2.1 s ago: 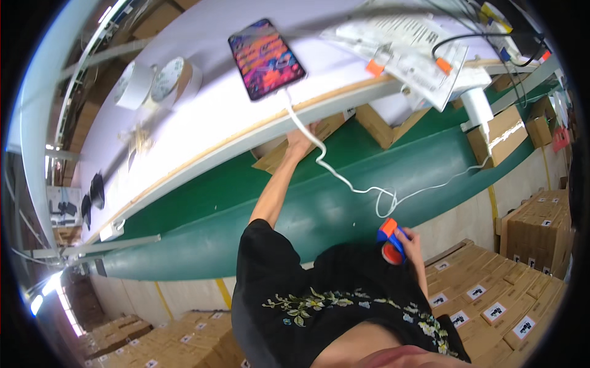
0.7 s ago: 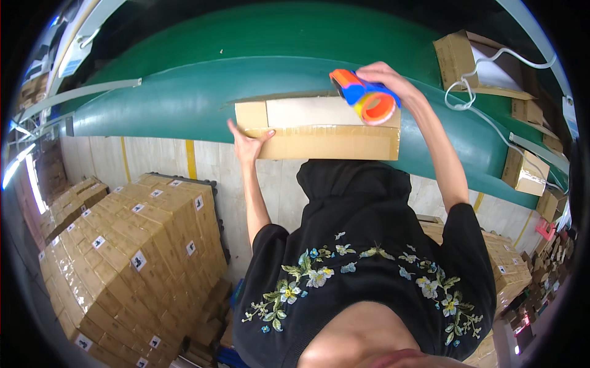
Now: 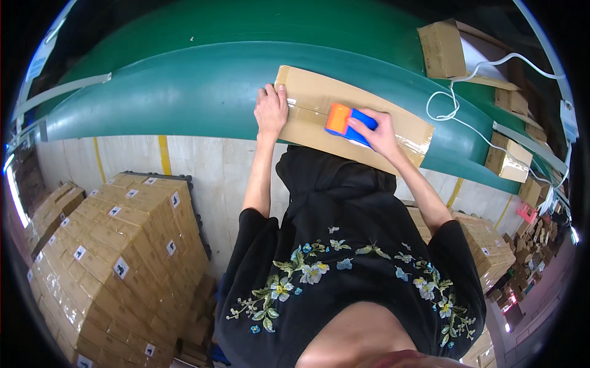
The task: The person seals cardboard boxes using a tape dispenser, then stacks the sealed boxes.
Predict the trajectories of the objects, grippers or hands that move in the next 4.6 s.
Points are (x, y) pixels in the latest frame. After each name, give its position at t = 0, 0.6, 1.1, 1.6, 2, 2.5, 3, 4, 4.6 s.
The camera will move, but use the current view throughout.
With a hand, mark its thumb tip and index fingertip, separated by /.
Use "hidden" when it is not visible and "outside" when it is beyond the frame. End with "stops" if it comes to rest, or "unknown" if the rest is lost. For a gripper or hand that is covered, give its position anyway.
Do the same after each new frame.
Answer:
blue and orange tape dispenser: (349, 124) (328, 118) (325, 117) (353, 125) (350, 123) (392, 146) (412, 157) (436, 160) (420, 173)
long cardboard box: (353, 120) (352, 119) (352, 119) (352, 119) (352, 119) (353, 123) (373, 125) (444, 150) (444, 150)
left hand: (283, 87)/(275, 92) (306, 100)/(315, 103) (307, 101)/(310, 103) (266, 93)/(263, 95) (262, 110)/(255, 106) (265, 72)/(264, 88) (405, 136)/(411, 117) (432, 129)/(431, 129) (418, 92)/(415, 87)
right hand: (352, 122)/(355, 114) (330, 118)/(334, 104) (329, 117)/(334, 103) (357, 126)/(362, 113) (353, 124)/(360, 112) (396, 151)/(401, 137) (411, 149)/(414, 148) (440, 164)/(440, 162) (424, 177)/(424, 176)

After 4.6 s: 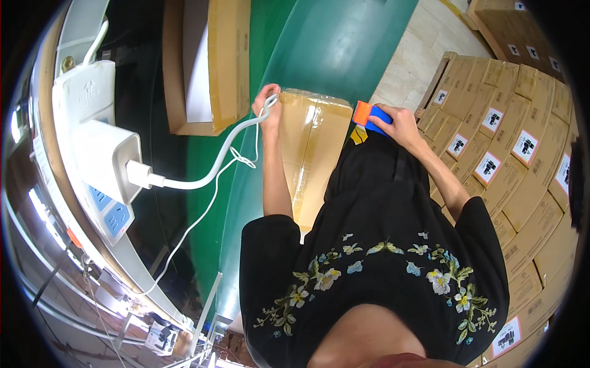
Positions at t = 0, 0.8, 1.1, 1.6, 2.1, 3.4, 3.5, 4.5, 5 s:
blue and orange tape dispenser: (371, 118) (356, 111) (360, 83) (404, 113) (364, 147) (340, 179) (339, 179) (401, 160) (417, 52)
long cardboard box: (312, 152) (318, 158) (305, 154) (302, 154) (337, 103) (322, 109) (322, 109) (345, 95) (339, 90)
left hand: (282, 87)/(278, 85) (294, 84)/(286, 85) (317, 85)/(310, 89) (250, 196)/(251, 204) (291, 130)/(268, 129) (272, 126)/(268, 123) (269, 125)/(265, 121) (280, 136)/(270, 131) (310, 155)/(319, 143)
right hand: (375, 118)/(379, 107) (351, 95)/(357, 92) (337, 91)/(336, 86) (403, 103)/(410, 102) (369, 141)/(365, 131) (345, 183)/(353, 172) (345, 183)/(353, 172) (405, 143)/(401, 149) (422, 35)/(413, 36)

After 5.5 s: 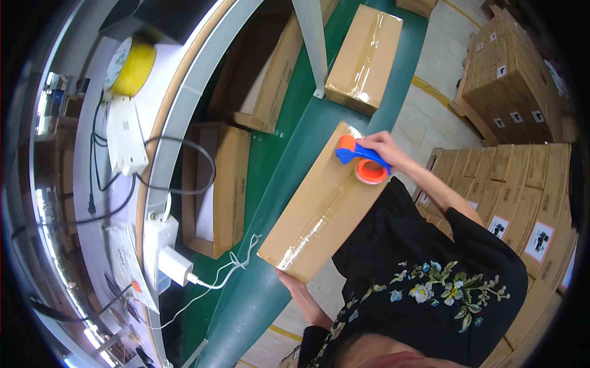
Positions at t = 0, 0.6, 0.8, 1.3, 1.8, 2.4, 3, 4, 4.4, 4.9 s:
blue and orange tape dispenser: (363, 160) (431, 68) (406, 130) (364, 163) (368, 166) (329, 210) (327, 194) (299, 257) (303, 253) (308, 240)
long cardboard box: (323, 202) (381, 62) (387, 80) stops
long cardboard box: (215, 189) (215, 189) (229, 181) (248, 205) (313, 237) (306, 246) (301, 249) (295, 253) stops
left hand: (277, 263)/(285, 250) (258, 166)/(226, 159) (229, 174)/(214, 168) (281, 220)/(280, 216) (281, 278)/(264, 285) (310, 285)/(287, 276) (284, 265)/(265, 284) (285, 264)/(291, 258) (289, 262)/(294, 255) (277, 277)/(277, 276)
right hand: (362, 139)/(360, 145) (442, 49)/(426, 40) (411, 105)/(396, 101) (367, 142)/(353, 144) (357, 148)/(348, 151) (313, 201)/(319, 205) (306, 188)/(314, 194) (298, 257)/(291, 250) (304, 254)/(293, 247) (306, 244)/(303, 232)

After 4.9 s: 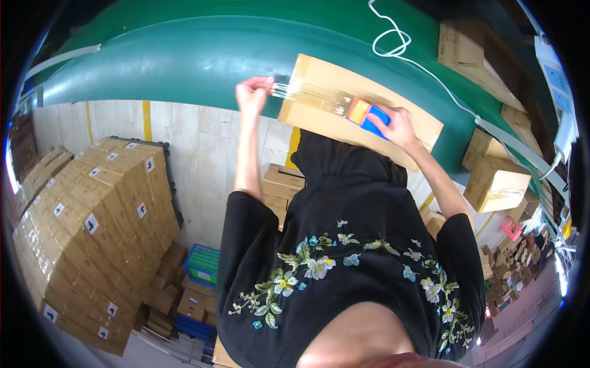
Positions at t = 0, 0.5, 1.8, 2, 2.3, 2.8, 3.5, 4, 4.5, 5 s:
blue and orange tape dispenser: (367, 117) (370, 120) (416, 149) (433, 162) (429, 165) (419, 170) (407, 162) (393, 161) (378, 159) (404, 155)
long cardboard box: (360, 109) (360, 109) (352, 108) (362, 106) (364, 107) (364, 107) (364, 107) (364, 107) (356, 103) (378, 103)
left hand: (282, 81)/(283, 81) (286, 83)/(280, 78) (419, 122)/(422, 113) (439, 123)/(435, 119) (435, 143)/(426, 148) (428, 108)/(425, 109) (422, 92)/(422, 80) (424, 106)/(417, 94) (417, 111)/(411, 98) (427, 118)/(436, 116)
right hand: (367, 116)/(371, 107) (373, 121)/(379, 112) (419, 147)/(423, 151) (438, 163)/(435, 162) (433, 167)/(434, 164) (421, 174)/(423, 174) (410, 163)/(410, 163) (397, 164)/(392, 169) (378, 146)/(378, 144) (393, 143)/(397, 142)

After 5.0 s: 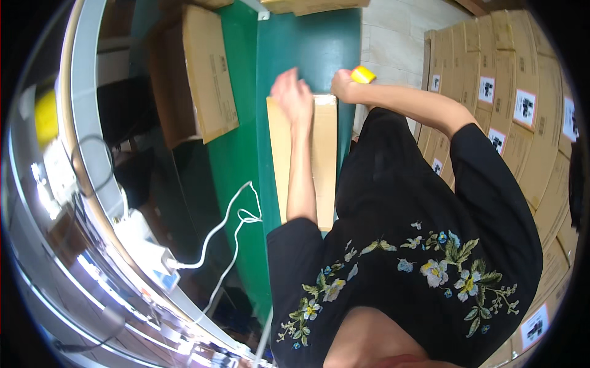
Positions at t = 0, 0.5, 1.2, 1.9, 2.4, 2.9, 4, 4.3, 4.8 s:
blue and orange tape dispenser: (362, 75) (375, 115) (339, 179) (364, 145) (379, 147) (373, 125) (259, 42) (264, 99) hidden
long cardboard box: (304, 161) (317, 146) (300, 105) (300, 105) (298, 108) (304, 93) (299, 99) (301, 146) (341, 45)
left hand: (301, 90)/(293, 78) (308, 222)/(315, 204) (313, 171)/(325, 165) (282, 141)/(281, 142) (282, 145)/(279, 137) (287, 158)/(289, 154) (303, 171)/(300, 155) (307, 210)/(307, 194) (294, 160)/(300, 136)
right hand: (352, 95)/(350, 89) (366, 111)/(379, 106) (340, 182)/(334, 164) (363, 145)/(365, 132) (376, 146)/(377, 132) (365, 121)/(374, 112) (238, 38)/(250, 35) (244, 91)/(263, 83) unknown

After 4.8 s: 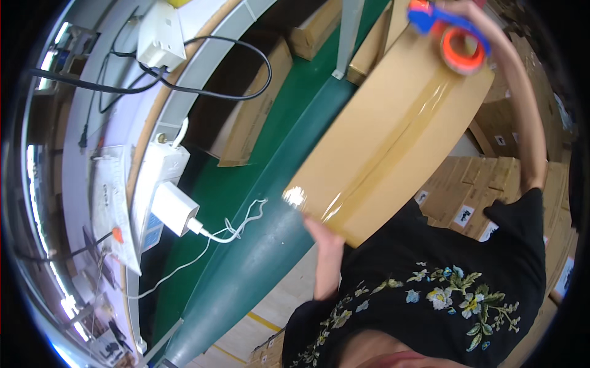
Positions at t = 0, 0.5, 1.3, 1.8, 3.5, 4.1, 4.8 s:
blue and orange tape dispenser: (450, 36) (461, 76) (383, 165) (342, 223) (291, 256) (291, 255) (294, 249)
long cardboard box: (392, 138) (380, 52) stops
long cardboard box: (242, 101) (242, 101) (301, 216) (293, 261) (286, 257) stops
left hand: (300, 203)/(312, 187) (252, 122)/(230, 107) (307, 251)/(307, 247) (290, 296)/(261, 293) (267, 266)/(270, 262) (276, 263)/(279, 256) (259, 275)/(261, 273)
right hand: (428, 14)/(426, 24) (474, 66)/(461, 57) (383, 145)/(376, 146) (327, 215)/(328, 218) (288, 254)/(287, 246) (287, 253)/(286, 247) (294, 252)/(292, 237)

